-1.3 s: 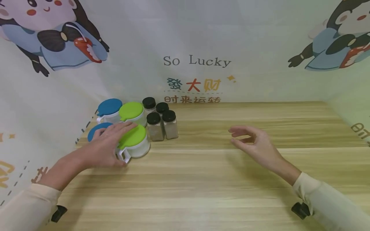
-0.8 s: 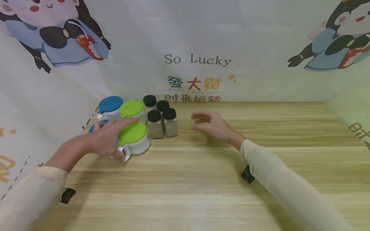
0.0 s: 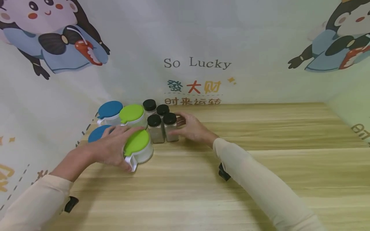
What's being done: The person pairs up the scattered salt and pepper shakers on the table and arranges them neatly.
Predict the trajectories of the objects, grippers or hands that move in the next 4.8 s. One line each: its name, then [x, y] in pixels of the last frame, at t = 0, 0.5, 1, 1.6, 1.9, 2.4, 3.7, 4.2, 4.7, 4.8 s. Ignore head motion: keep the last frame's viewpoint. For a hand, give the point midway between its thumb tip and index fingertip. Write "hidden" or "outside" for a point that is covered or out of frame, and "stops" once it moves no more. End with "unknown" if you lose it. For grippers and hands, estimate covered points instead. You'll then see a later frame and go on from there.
white seasoning pot with green lid: [138, 147] [140, 147] [141, 150] [152, 155] [166, 156] [180, 151] [241, 131] [256, 131] [266, 132] [269, 131]
square glass shaker with black cap: [171, 127] [172, 128] [178, 128] [197, 132] [207, 137] [216, 142] [263, 128] [280, 126] [288, 127] [289, 127]
left hand: [139, 146] [142, 147] [144, 148] [155, 153] [167, 152] [181, 149] [233, 132] [248, 132] [258, 132] [261, 132]
right hand: [167, 124] [169, 127] [173, 126] [190, 131] [200, 135] [208, 140] [252, 126] [267, 123] [274, 123] [275, 123]

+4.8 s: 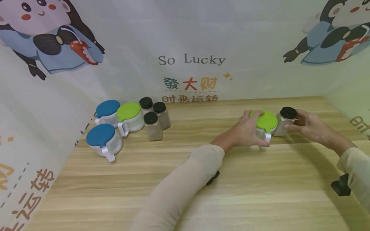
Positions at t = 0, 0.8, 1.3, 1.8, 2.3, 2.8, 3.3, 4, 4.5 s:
square glass shaker with black cap: [285, 121] [293, 119] stops
left hand: [257, 128] [265, 124] [237, 122] [178, 105] [129, 111] [108, 132] [111, 143] stops
right hand: [271, 119] [278, 118] [290, 100] [254, 100] [209, 105] [170, 115] [150, 125] stops

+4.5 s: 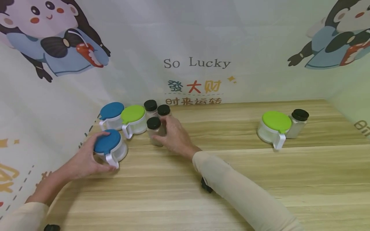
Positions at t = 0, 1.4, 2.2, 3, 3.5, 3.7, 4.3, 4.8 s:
white seasoning pot with blue lid: [110, 146] [117, 147] [135, 149] [160, 141] [176, 139] [183, 136] [202, 128] [212, 127]
square glass shaker with black cap: [156, 132] [167, 134] [185, 135] [206, 130] [215, 129] [220, 127] [235, 125] [233, 123]
left hand: [114, 147] [118, 147] [135, 148] [158, 140] [174, 138] [180, 137] [197, 128] [206, 127]
right hand: [154, 127] [162, 129] [179, 129] [200, 125] [208, 123] [213, 122] [228, 118] [226, 116]

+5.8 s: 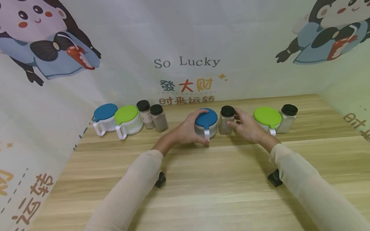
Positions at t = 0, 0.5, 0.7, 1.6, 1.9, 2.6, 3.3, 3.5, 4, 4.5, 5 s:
white seasoning pot with green lid: [128, 120] [128, 120] [128, 120] [128, 120] [128, 120] [128, 120] [130, 120] [130, 121] [130, 125] [130, 125] [129, 129]
left hand: [203, 125] [204, 125] [204, 125] [198, 117] [185, 118] [137, 118] [124, 124] [124, 125] [128, 129] [129, 124] [129, 127]
right hand: [220, 115] [219, 115] [219, 115] [218, 105] [212, 100] [175, 110] [158, 112] [156, 115] stops

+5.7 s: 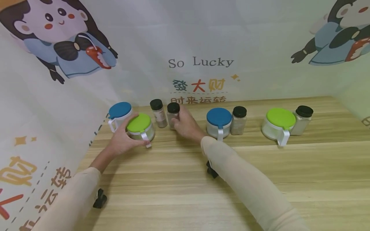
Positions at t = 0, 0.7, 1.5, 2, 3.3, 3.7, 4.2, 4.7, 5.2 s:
white seasoning pot with green lid: [140, 129] [141, 132] [158, 139] [167, 143] [224, 162] [249, 166] [277, 167] [289, 163] [291, 157]
square glass shaker with black cap: [174, 116] [176, 115] [184, 130] [200, 137] [272, 159] [294, 163] [310, 164] [323, 160] [327, 157]
left hand: [141, 126] [141, 130] [158, 137] [166, 141] [222, 160] [244, 163] [270, 163] [281, 158] [285, 155]
right hand: [170, 112] [170, 109] [179, 124] [194, 130] [262, 151] [284, 156] [301, 156] [311, 153] [315, 151]

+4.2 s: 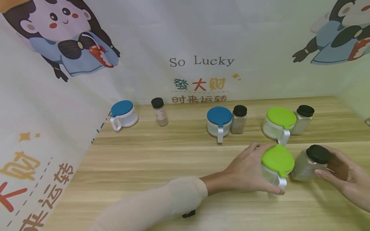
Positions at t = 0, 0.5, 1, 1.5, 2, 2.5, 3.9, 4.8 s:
white seasoning pot with green lid: [276, 166] [288, 162] [291, 157] [297, 154] stops
square glass shaker with black cap: [310, 163] [323, 159] [328, 157] stops
left hand: [269, 162] [281, 158] [285, 155] [291, 152] [292, 148] [259, 142] [116, 112] [113, 119]
right hand: [301, 156] [312, 153] [316, 150] [316, 148] [324, 144] [326, 125] [215, 136] [162, 114]

